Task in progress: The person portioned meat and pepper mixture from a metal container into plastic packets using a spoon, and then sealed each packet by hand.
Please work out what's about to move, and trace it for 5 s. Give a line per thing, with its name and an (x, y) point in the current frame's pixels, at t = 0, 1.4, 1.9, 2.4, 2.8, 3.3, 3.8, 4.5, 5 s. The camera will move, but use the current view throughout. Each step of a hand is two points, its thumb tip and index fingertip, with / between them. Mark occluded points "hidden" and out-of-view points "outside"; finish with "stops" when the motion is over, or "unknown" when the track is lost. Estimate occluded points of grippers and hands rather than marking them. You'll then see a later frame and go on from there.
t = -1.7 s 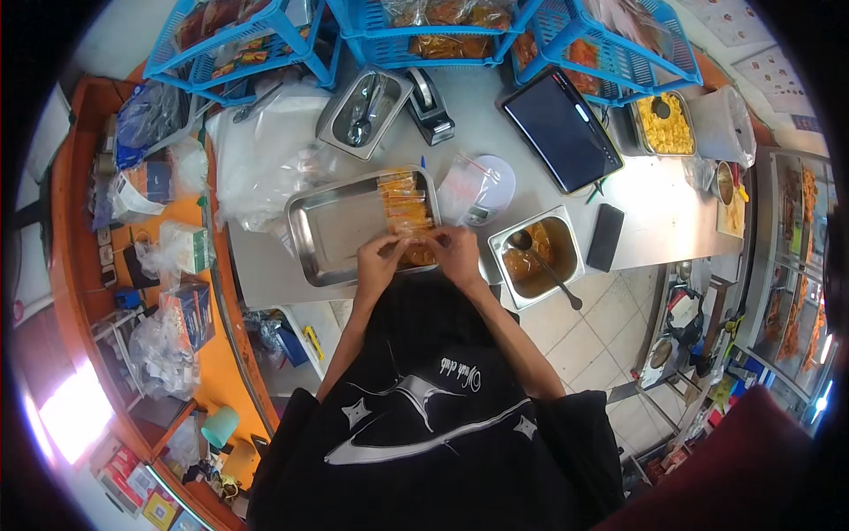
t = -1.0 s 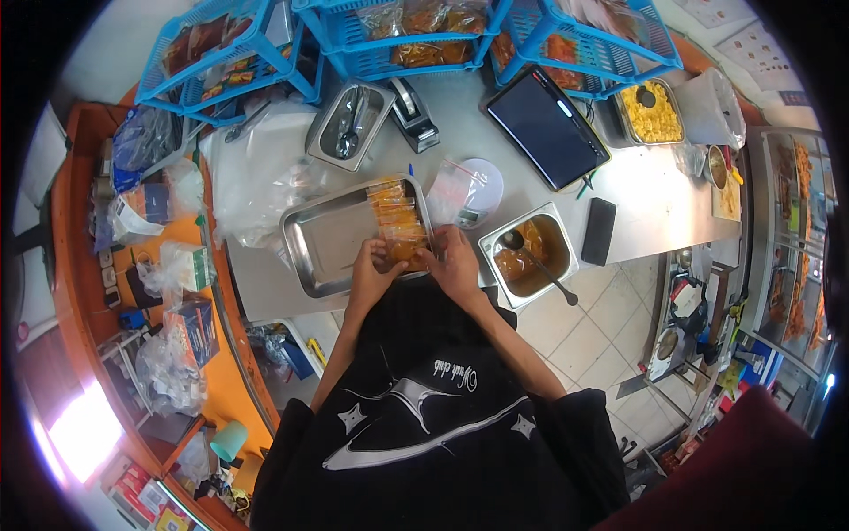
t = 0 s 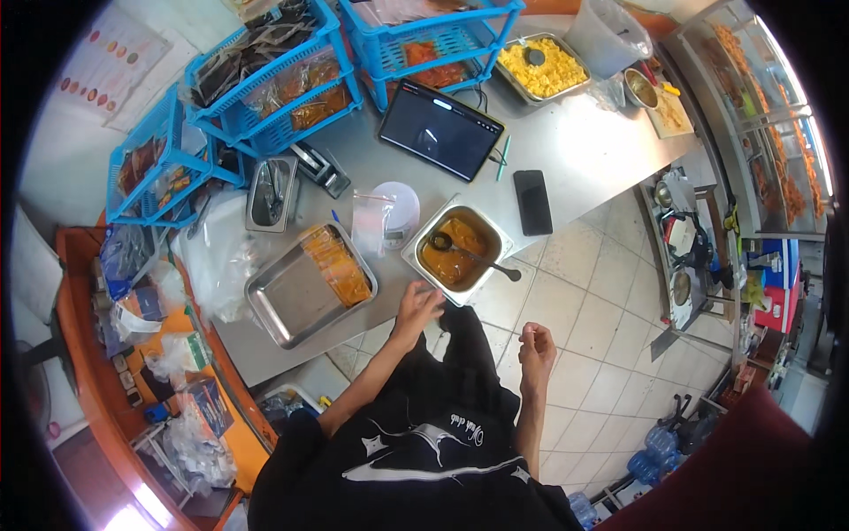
left hand: (436, 292)/(432, 287) (428, 417)/(452, 415) outside outside outside outside outside outside outside
right hand: (528, 327)/(526, 326) (474, 457)/(456, 454) outside (357, 508)/(364, 503) (341, 476)/(349, 470) outside outside outside outside

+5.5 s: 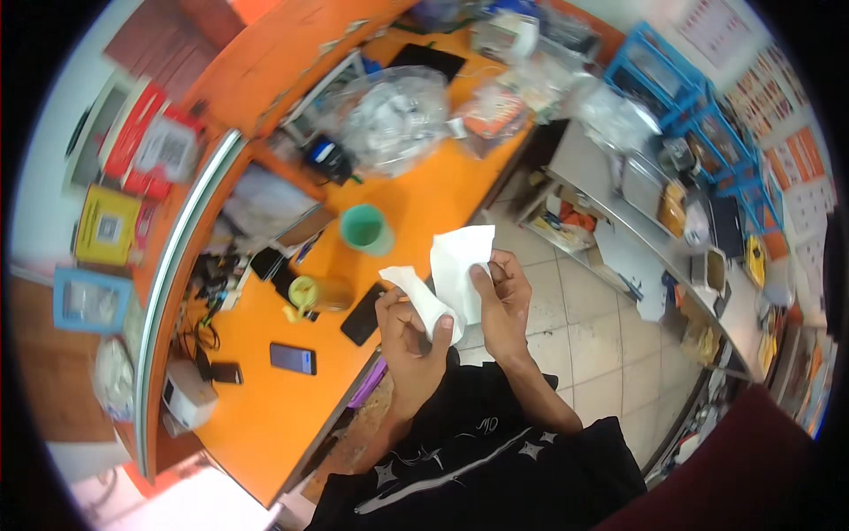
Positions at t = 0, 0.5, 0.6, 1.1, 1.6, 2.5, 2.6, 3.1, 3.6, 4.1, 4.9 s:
white paper tissue: (463, 268) (687, 261) (700, 266) (693, 226) (664, 194) (667, 196) (668, 196) (665, 202) (663, 206) (664, 205) (694, 202)
white paper tissue: (422, 300) (660, 253) (675, 257) (674, 228) (654, 199) (655, 203) (655, 203) (652, 209) (650, 214) (651, 212) hidden
left hand: (446, 318)/(425, 321) (649, 291)/(645, 282) (662, 294)/(661, 278) (668, 217)/(667, 214) (654, 194)/(655, 189) (652, 198)/(650, 195) (648, 198)/(646, 194) (643, 204)/(640, 197) (645, 207)/(642, 201) (644, 205)/(641, 199) (704, 262)/(701, 269)
right hand: (474, 273)/(479, 257) (670, 279)/(668, 270) (683, 276)/(679, 274) (683, 234)/(681, 234) (649, 210)/(653, 211) (653, 212)/(663, 213) (655, 212)/(667, 213) (655, 228)/(667, 228) (649, 232)/(654, 234) (651, 230)/(660, 230) (679, 284)/(687, 277)

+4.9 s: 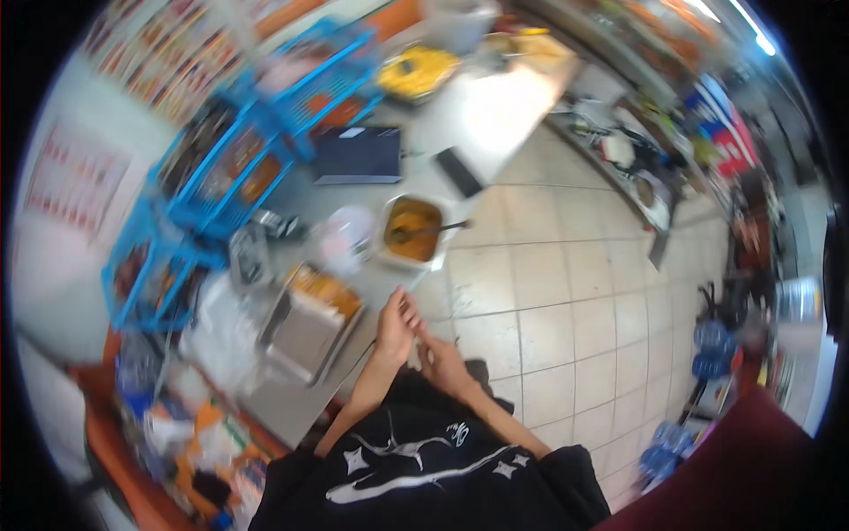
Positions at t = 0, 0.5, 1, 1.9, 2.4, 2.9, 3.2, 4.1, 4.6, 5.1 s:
left hand: (402, 289)/(411, 304) (625, 323)/(615, 340) (692, 376)/(688, 378) (669, 347)/(667, 346) (711, 358)/(710, 360) (736, 358)/(736, 361) (742, 360)/(743, 363) (781, 375)/(780, 374) stops
right hand: (425, 349)/(417, 331) (591, 378)/(589, 353) (673, 391)/(671, 382) (736, 396)/(735, 393) (766, 392)/(765, 389) (768, 389)/(766, 390) (765, 388)/(763, 391) (777, 392)/(777, 392) (778, 389)/(778, 387) (784, 395)/(784, 393)

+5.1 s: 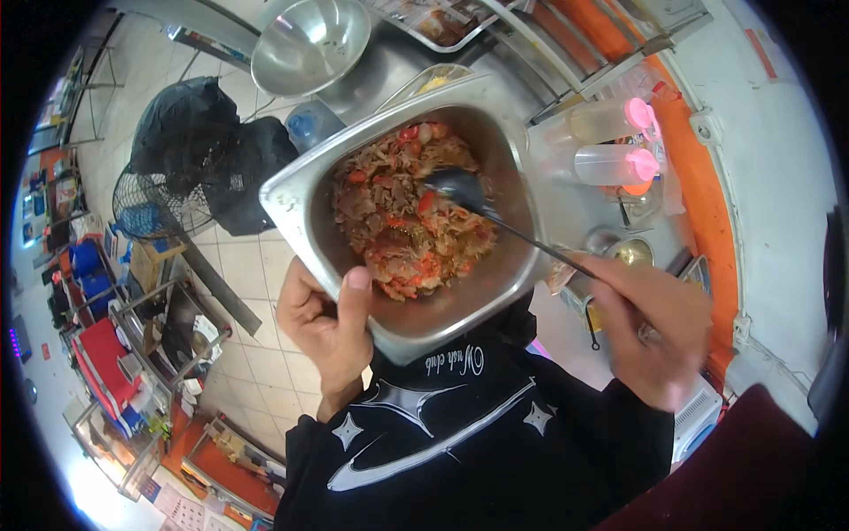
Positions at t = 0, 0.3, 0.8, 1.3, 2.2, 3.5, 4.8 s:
metal container of meat and peppers: (409, 215) (406, 255) (421, 225) (402, 215) (376, 224) outside outside
black long-handled spoon: (511, 230) (610, 346) (494, 281) (514, 279) (498, 246) (331, 507) outside
left hand: (351, 267)/(346, 271) (313, 383)/(301, 355) (361, 283)/(348, 296) (340, 255)/(337, 269) (331, 270)/(331, 291) (326, 498)/(329, 497) outside
right hand: (599, 298)/(596, 266) (656, 357)/(653, 339) (566, 318)/(567, 303) (593, 304)/(594, 286) (565, 265)/(552, 269) (347, 501)/(341, 502) outside

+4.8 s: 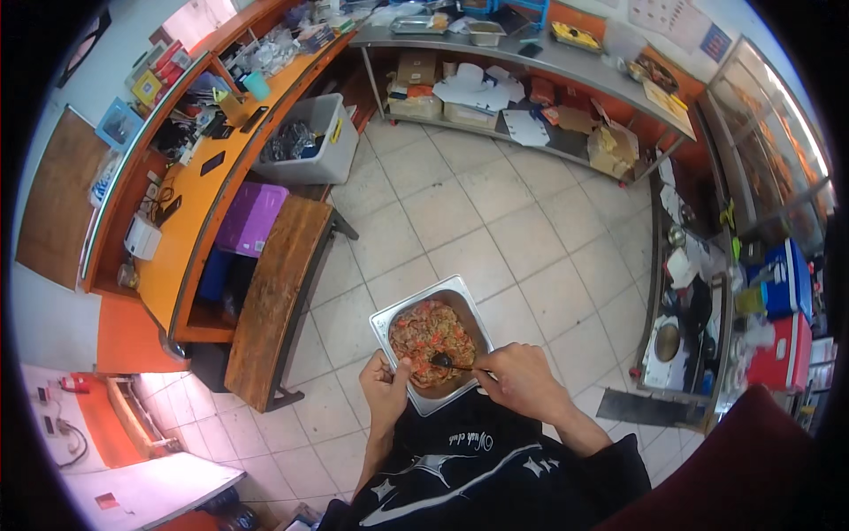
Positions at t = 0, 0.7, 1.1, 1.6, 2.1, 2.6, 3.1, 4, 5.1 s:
metal container of meat and peppers: (431, 342) (407, 77) (382, 38) (363, 20) stops
black long-handled spoon: (456, 365) (425, 94) (400, 47) (372, 28) (382, 17) stops
metal container of orange sauce: (486, 32) (486, 32) (486, 32) (486, 32) (486, 32) (484, 32) (350, 23) (285, 60) (285, 60)
left hand: (400, 355)/(396, 365) (378, 121)/(376, 122) (356, 71)/(356, 71) (342, 42)/(342, 43) (346, 41)/(346, 44) (356, 55)/(360, 59) (341, 97)/(342, 91) (339, 78)/(339, 76) (423, 22)/(424, 22)
right hand: (484, 371)/(485, 369) (486, 110)/(483, 130) (453, 61)/(449, 72) (470, 18)/(470, 24) (489, 50)/(490, 63) (494, 51)/(493, 54) (377, 31)/(382, 30) (433, 37)/(431, 37) (472, 32)/(471, 32)

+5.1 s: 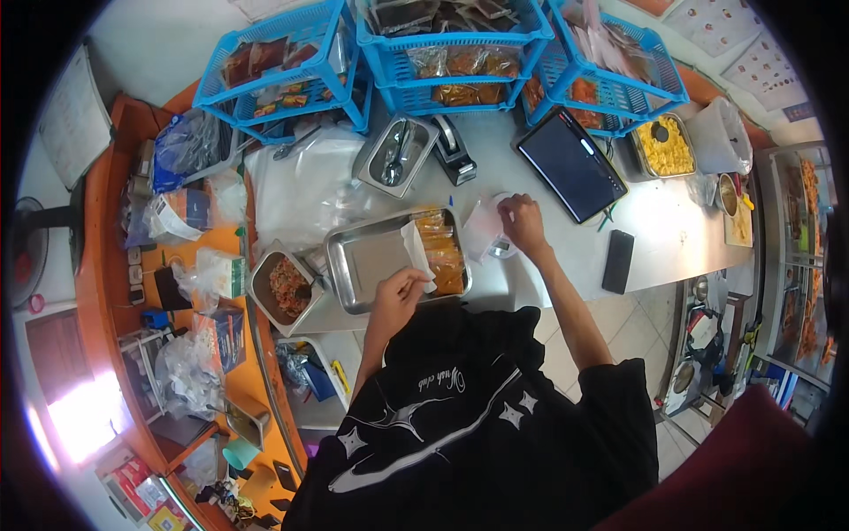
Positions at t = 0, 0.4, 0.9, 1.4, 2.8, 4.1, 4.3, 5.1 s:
black long-handled spoon: (309, 288) (309, 288) (309, 288) (309, 288) (309, 288) (309, 288) (309, 288) (305, 271)
stack of small clear plastic bags: (486, 226) (497, 236) (513, 239) (510, 241) (501, 251) stops
small clear plastic bag: hidden hidden (540, 244) (567, 238) (395, 297) (289, 335) (273, 340) (267, 276)
left hand: (419, 288)/(421, 282) (506, 249)/(495, 203) (516, 259)/(512, 210) (516, 259)/(513, 213) (389, 317)/(388, 321) (308, 358)/(287, 316) (291, 351)/(269, 317) (265, 273)/(272, 261)
right hand: (505, 210)/(502, 209) (504, 232)/(507, 228) (523, 253)/(531, 236) (561, 239)/(561, 244) (401, 326)/(404, 325) (299, 333)/(287, 296) (301, 314)/(288, 281) (325, 277)/(328, 277)

